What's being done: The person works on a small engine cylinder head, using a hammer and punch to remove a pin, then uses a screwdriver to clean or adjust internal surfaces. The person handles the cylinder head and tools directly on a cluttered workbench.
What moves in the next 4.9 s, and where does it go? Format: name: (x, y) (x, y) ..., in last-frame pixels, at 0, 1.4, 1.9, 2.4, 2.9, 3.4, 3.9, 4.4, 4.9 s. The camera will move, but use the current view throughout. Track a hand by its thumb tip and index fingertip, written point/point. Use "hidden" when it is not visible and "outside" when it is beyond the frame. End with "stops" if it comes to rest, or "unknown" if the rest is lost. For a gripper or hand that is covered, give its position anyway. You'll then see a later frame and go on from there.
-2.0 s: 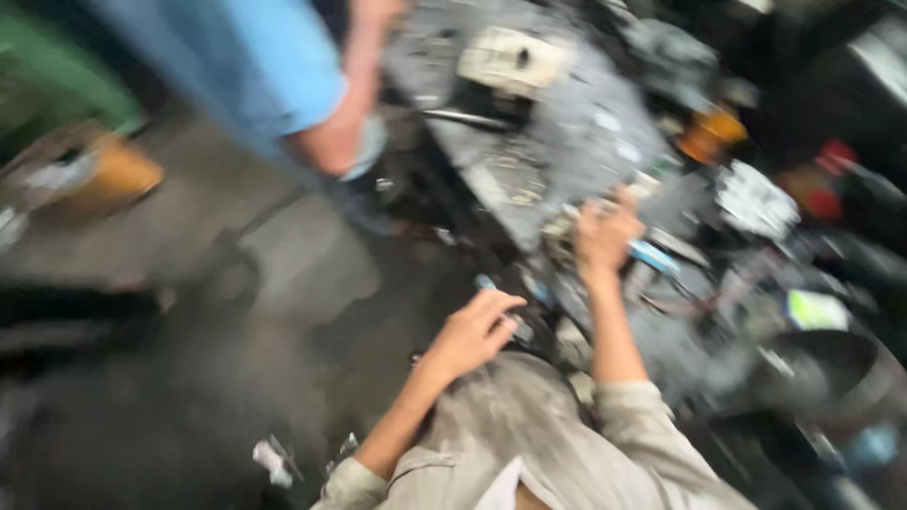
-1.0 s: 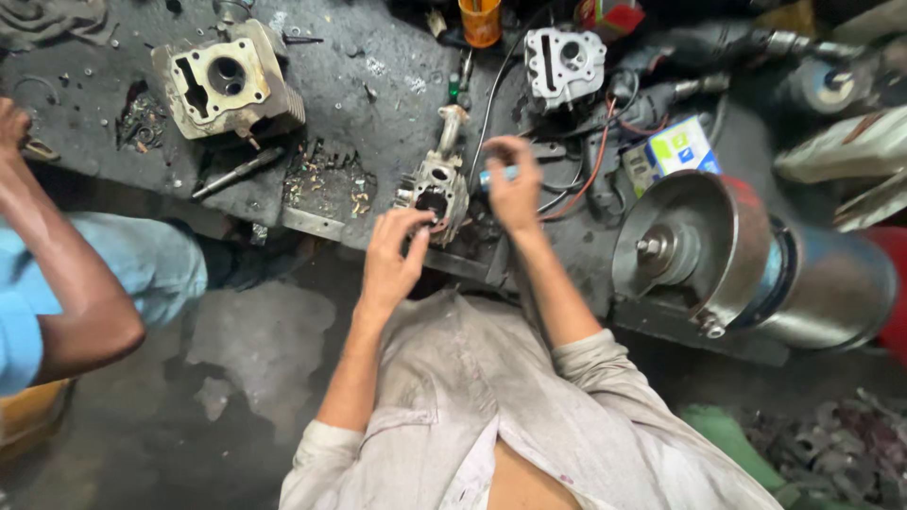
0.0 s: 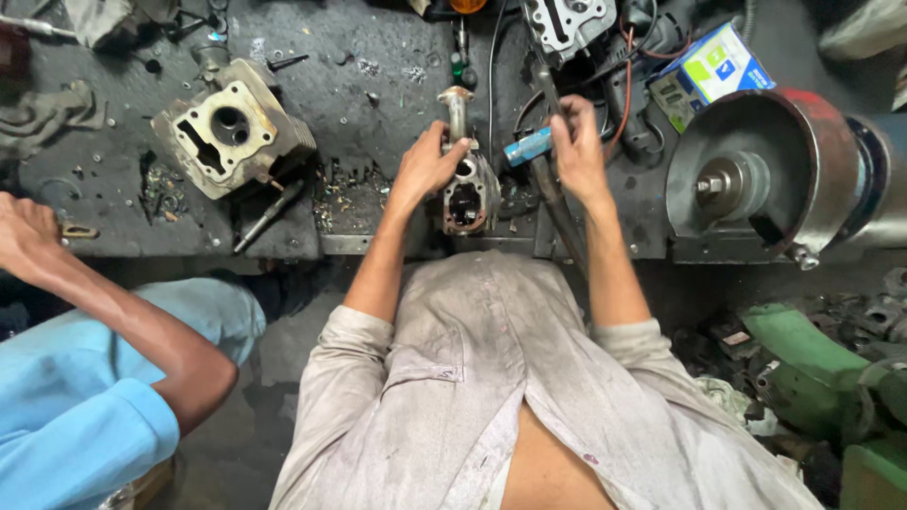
small finned cylinder head with intake pipe: (466, 193) (451, 209) (462, 194) (458, 190) (462, 196) (463, 198) stops
left hand: (472, 138)/(450, 124) (449, 164)/(449, 149) (441, 151)/(442, 138) (417, 207)/(421, 175) (408, 191)/(429, 166) (418, 185)/(430, 166) (423, 172)/(433, 150) (484, 171)/(451, 129) (475, 140)/(465, 124)
right hand: (552, 118)/(556, 104) (493, 179)/(488, 143) (479, 159)/(485, 138) (445, 200)/(494, 147) (486, 201)/(495, 207) (487, 206)/(490, 205) (495, 201)/(498, 208) (495, 175)/(488, 153) (496, 177)/(488, 150)

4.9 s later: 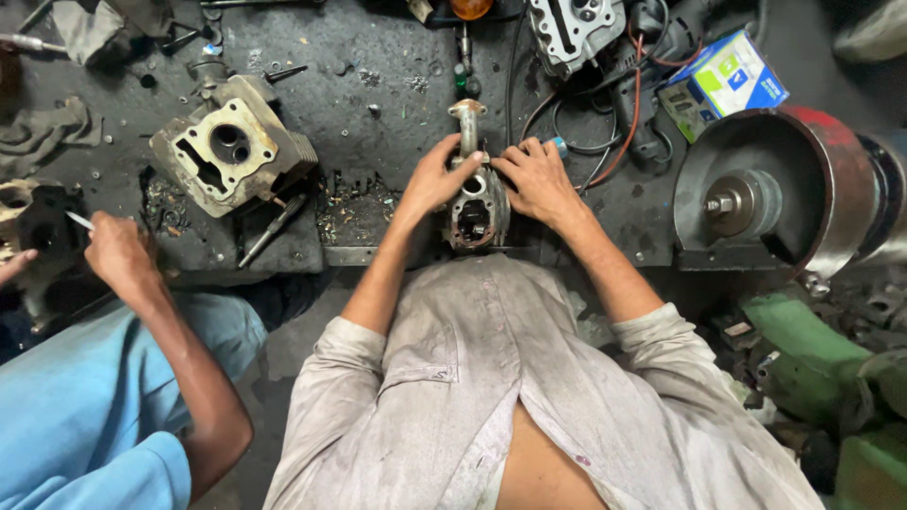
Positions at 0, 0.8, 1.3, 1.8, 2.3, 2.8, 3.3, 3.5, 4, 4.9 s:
small finned cylinder head with intake pipe: (475, 204) (477, 207) (473, 205) (474, 206) (471, 206) (468, 202) (469, 201) (460, 198) (454, 201) (452, 217)
left hand: (480, 150)/(470, 132) (482, 156)/(470, 140) (482, 158)/(460, 143) (480, 159)/(457, 144) (479, 160)/(457, 140) (475, 206)/(443, 138) (479, 215)/(450, 148) (476, 216)/(447, 145) (392, 102)/(368, 72) (381, 257)/(392, 247)
right hand: (501, 185)/(493, 158) (500, 174)/(500, 150) (499, 171)/(497, 152) (499, 175)/(498, 154) (500, 178)/(500, 157) (503, 183)/(502, 170) (478, 174)/(482, 155) (474, 170)/(475, 157) (477, 165)/(479, 151) (401, 207)/(398, 201)

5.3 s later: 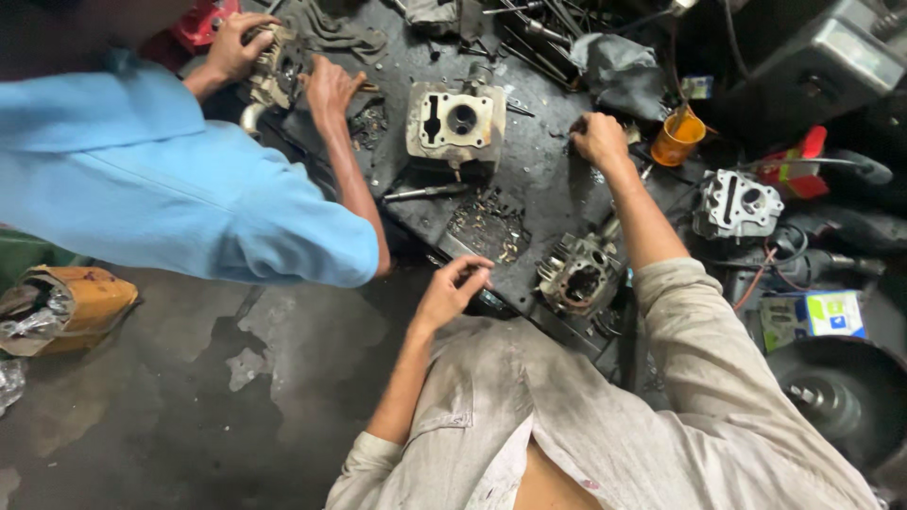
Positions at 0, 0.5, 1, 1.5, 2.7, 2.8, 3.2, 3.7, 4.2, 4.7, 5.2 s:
small finned cylinder head with intake pipe: (581, 273) (581, 273) (588, 289) (621, 259) (567, 285) (569, 288) (567, 290) (568, 290) (564, 284) (576, 251) (568, 244)
left hand: (485, 274)/(491, 266) (560, 233)/(564, 227) (644, 231)/(628, 194) (581, 281)/(585, 247) (547, 323)/(527, 267) (540, 323)/(529, 267) (530, 321)/(522, 272) (532, 312)/(521, 271) (547, 311)/(529, 267) (545, 279)/(531, 236) (547, 272)/(536, 233)
right hand: (566, 129)/(572, 119) (640, 228)/(649, 213) (627, 334)/(631, 322) (630, 311)/(631, 302) (597, 268)/(606, 253) (610, 271)/(618, 258) (606, 284)/(616, 270) (610, 301)/(622, 288) (598, 265)/(608, 253) (598, 242)/(619, 217) (575, 249)/(602, 209)

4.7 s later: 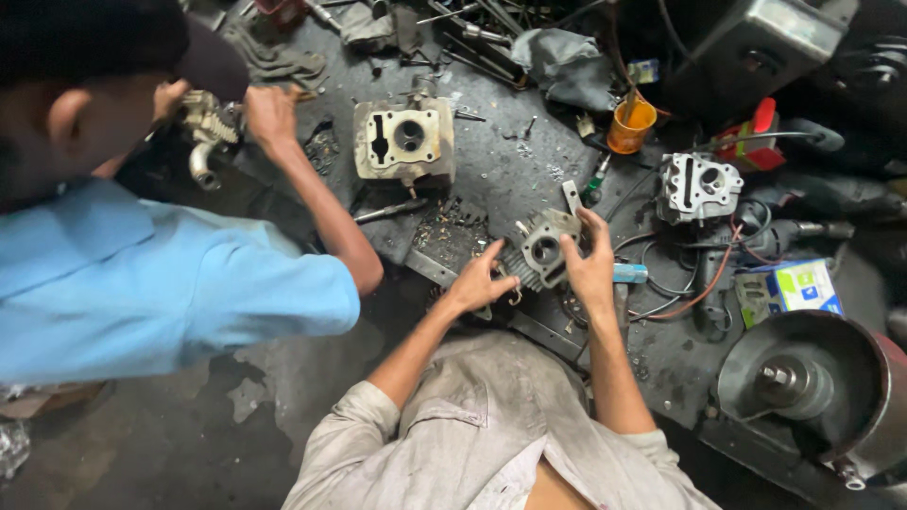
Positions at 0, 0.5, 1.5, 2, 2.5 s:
left hand: (516, 282)/(499, 239) (517, 274)/(503, 235) outside unknown
right hand: (562, 239)/(580, 211) (541, 248)/(562, 206) (550, 240)/(573, 209) (552, 243)/(573, 218) (553, 245)/(572, 223)

